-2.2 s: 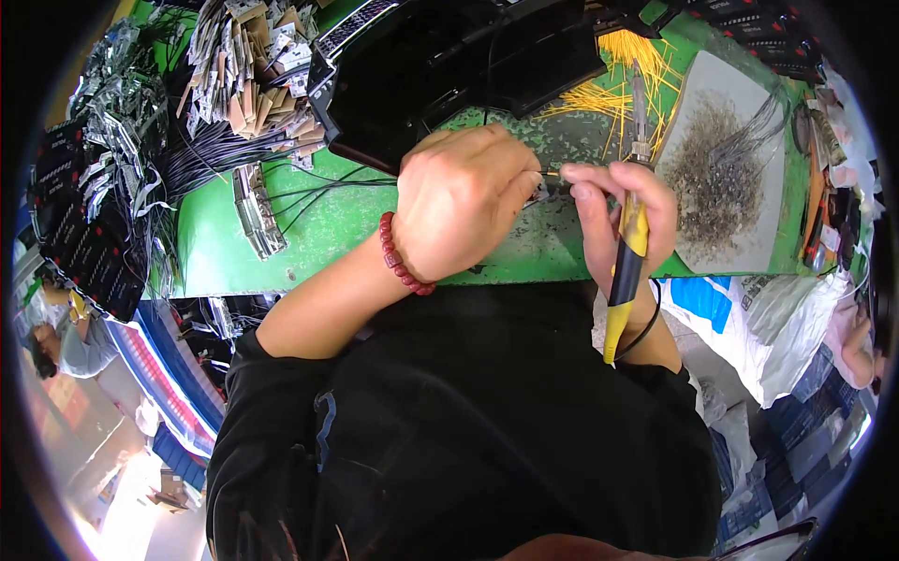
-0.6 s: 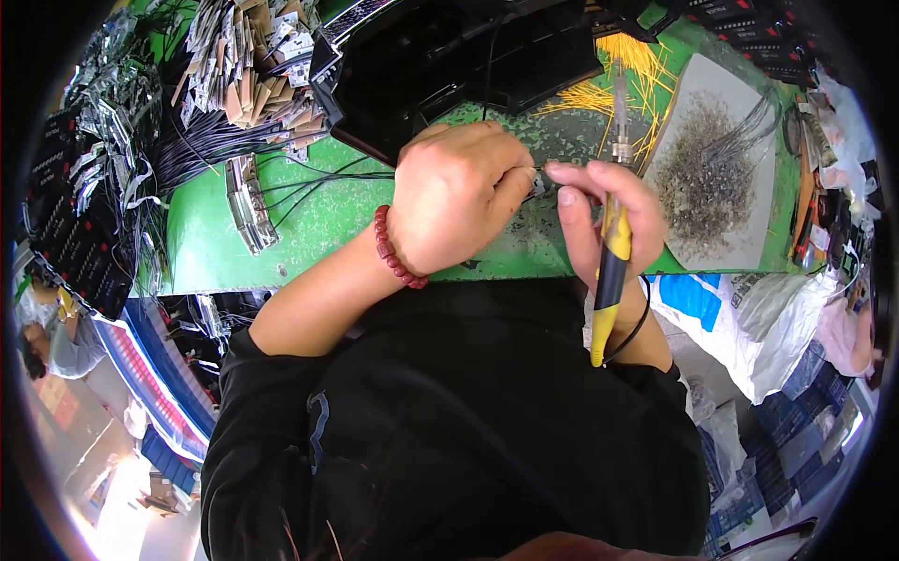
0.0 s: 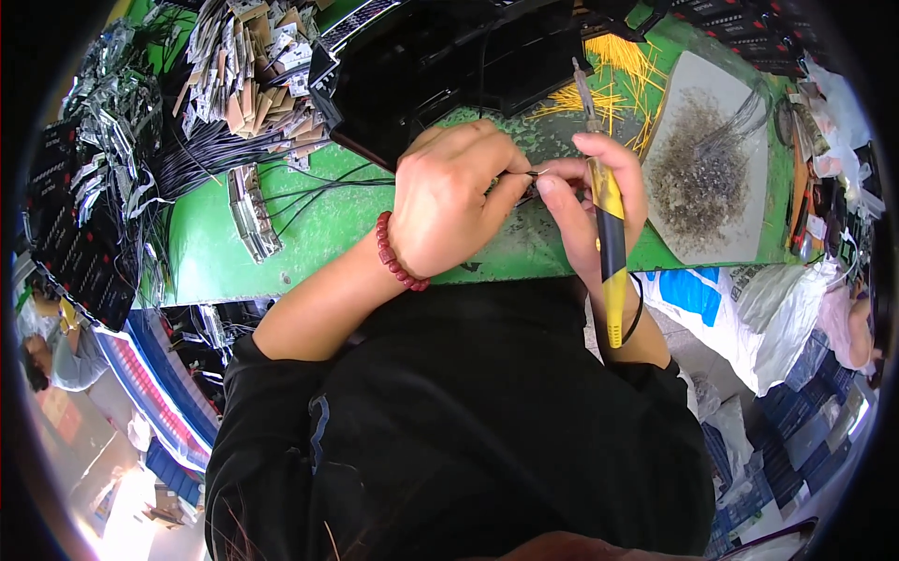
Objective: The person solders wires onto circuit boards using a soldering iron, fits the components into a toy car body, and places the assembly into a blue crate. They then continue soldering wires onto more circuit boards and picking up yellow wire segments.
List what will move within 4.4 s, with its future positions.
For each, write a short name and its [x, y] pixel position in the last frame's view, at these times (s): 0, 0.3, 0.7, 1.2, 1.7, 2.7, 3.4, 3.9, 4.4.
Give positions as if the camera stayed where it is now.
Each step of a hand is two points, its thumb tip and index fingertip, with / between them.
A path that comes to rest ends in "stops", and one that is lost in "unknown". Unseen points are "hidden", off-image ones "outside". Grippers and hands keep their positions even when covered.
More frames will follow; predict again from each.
yellow and black soldering iron: [608, 210] [609, 201] [573, 209] [566, 216] [692, 253] [745, 265] [639, 257] [644, 252] [647, 253]
left hand: [518, 176]/[513, 172] [520, 176]/[514, 175] [513, 175]/[508, 175] [510, 174]/[504, 178] [511, 170]/[505, 179] [505, 173]/[497, 183] [513, 170]/[505, 179] stops
right hand: [542, 180]/[572, 137] [544, 175]/[563, 133] [544, 192]/[539, 158] [532, 193]/[541, 151] [670, 241]/[674, 184] [736, 237]/[742, 226] [601, 234]/[609, 217] [609, 231]/[616, 213] [610, 232]/[618, 213]

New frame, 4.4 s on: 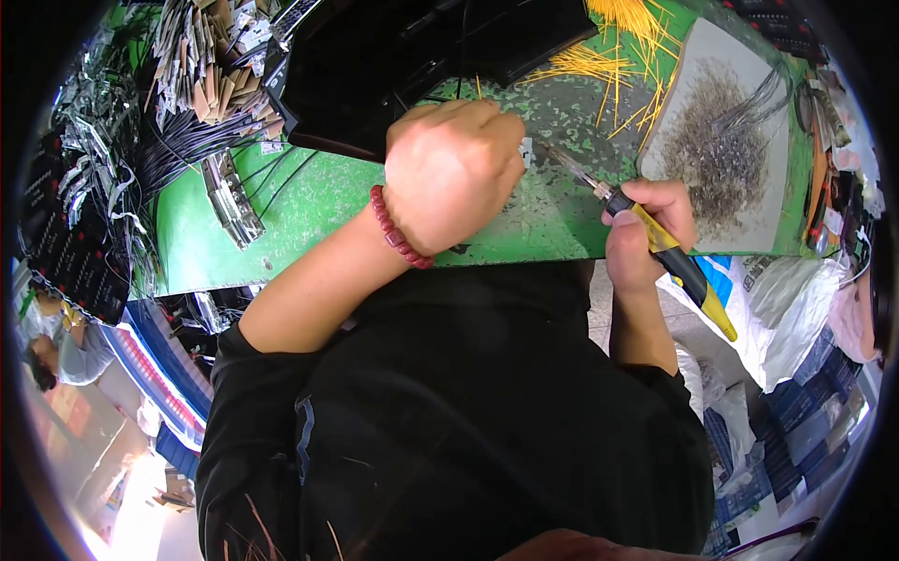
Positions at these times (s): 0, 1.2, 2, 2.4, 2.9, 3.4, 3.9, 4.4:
yellow and black soldering iron: [657, 238] [655, 237] [647, 226] [652, 225] [606, 227] [587, 227] [589, 221] [651, 226]
left hand: [504, 142]/[495, 151] [500, 151]/[509, 143] [499, 151]/[506, 149] [500, 151]/[509, 145] [505, 145]/[501, 144] [510, 135]/[503, 135] [509, 134]/[496, 140] [511, 134]/[497, 140]
right hand: [616, 212]/[626, 191] [618, 211]/[627, 190] [599, 199]/[612, 181] [617, 200]/[626, 174] [555, 182]/[561, 168] [548, 193]/[545, 174] [545, 187]/[545, 169] [628, 216]/[624, 151]

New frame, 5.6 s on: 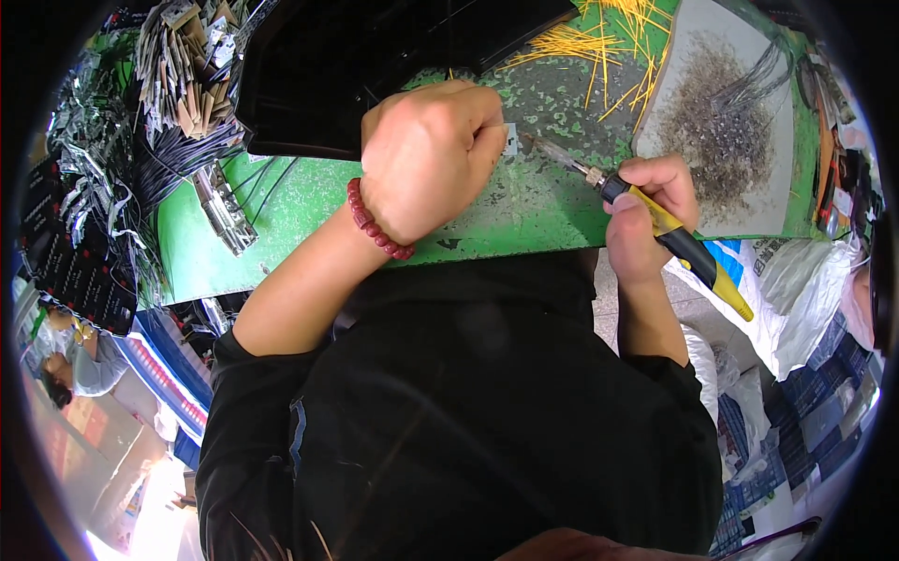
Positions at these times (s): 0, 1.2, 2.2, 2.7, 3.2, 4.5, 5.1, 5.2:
yellow and black soldering iron: [656, 222] [591, 190] [585, 189] [637, 203] [648, 204] [679, 215] [662, 232] [661, 233]
small square circuit board with wires: [508, 139] [524, 135] [530, 112] [530, 112] [530, 112] [535, 119] stops
left hand: [494, 123]/[479, 130] [497, 142]/[499, 126] [488, 163]/[515, 140] [521, 158]/[527, 144] [529, 168]/[531, 158] [511, 134]/[512, 128] stops
right hand: [617, 193]/[628, 176] [540, 145]/[557, 117] [549, 147]/[551, 130] [561, 166]/[617, 125] [565, 195]/[627, 131] [678, 203]/[650, 127] [624, 210]/[639, 189] [623, 210]/[638, 188]

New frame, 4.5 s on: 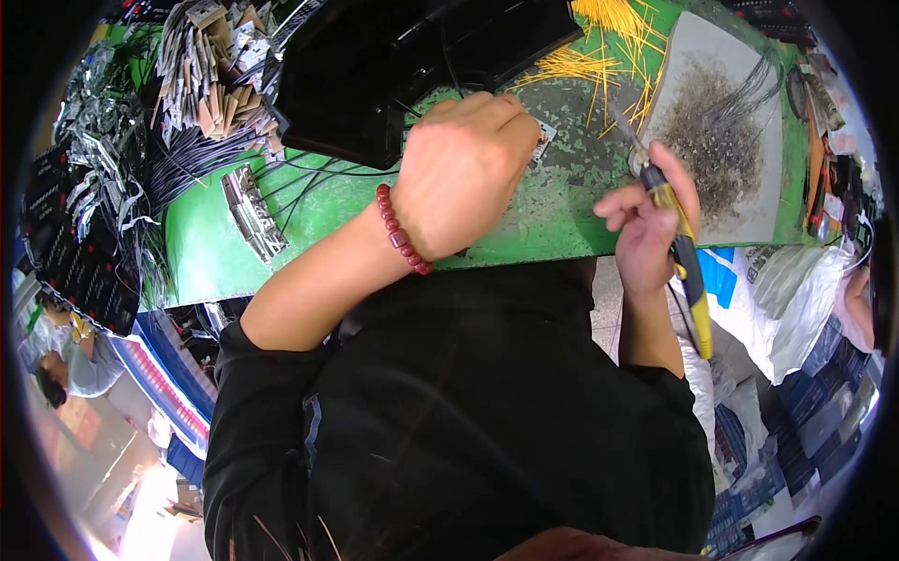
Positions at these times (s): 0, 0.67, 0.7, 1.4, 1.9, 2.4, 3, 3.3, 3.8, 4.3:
yellow and black soldering iron: [673, 224] [657, 241] [657, 241] [662, 241] [657, 240] [651, 240] [664, 245] [662, 240] [598, 197] [709, 226]
right hand: [672, 213]/[646, 143] [622, 221]/[636, 201] [621, 221]/[635, 200] [629, 223]/[642, 203] [625, 223]/[638, 203] [610, 221]/[626, 204] [631, 220]/[644, 205] [632, 217]/[646, 198] [555, 159]/[558, 143] [612, 142]/[713, 114]

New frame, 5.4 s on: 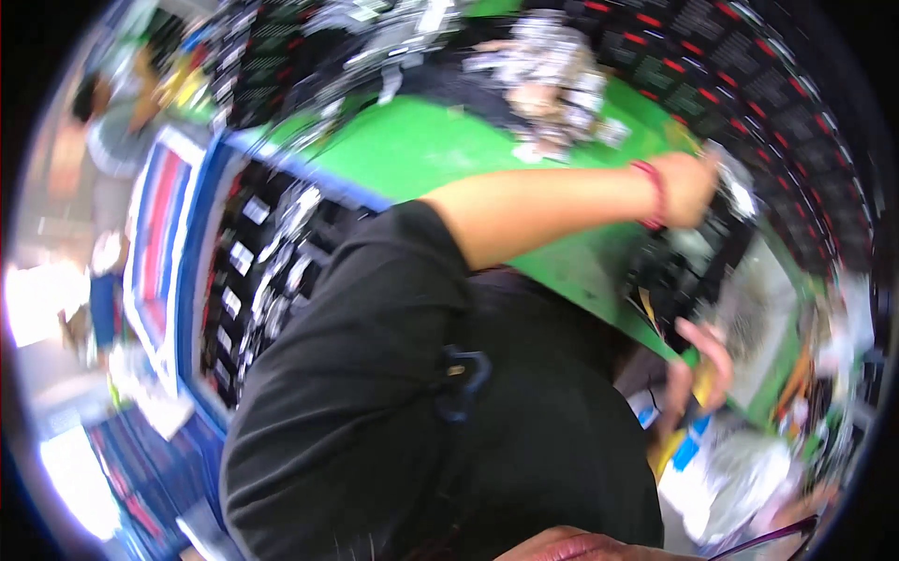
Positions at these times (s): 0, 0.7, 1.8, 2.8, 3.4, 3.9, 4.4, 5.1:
yellow and black soldering iron: [691, 407] [702, 298] [675, 298] [681, 298] [667, 310] [708, 341] [733, 400] [741, 390]
black toy car body: [695, 245] [281, 297] hidden hidden hidden hidden hidden hidden
small square circuit board with black wire: hidden hidden hidden hidden [651, 276] [643, 256] stops
left hand: [686, 199]/[701, 148] [251, 304]/[242, 311] [564, 139]/[573, 132] [570, 113]/[591, 109] [567, 226]/[578, 220] [619, 232]/[630, 226] [701, 286]/[701, 284] [658, 202]/[665, 198]
right hand: [685, 359]/[697, 337] [704, 284]/[714, 248] [661, 273]/[669, 253] [662, 266]/[677, 247] [645, 288]/[663, 266] [701, 309]/[714, 298] [746, 391]/[751, 361] [740, 360]/[746, 355]

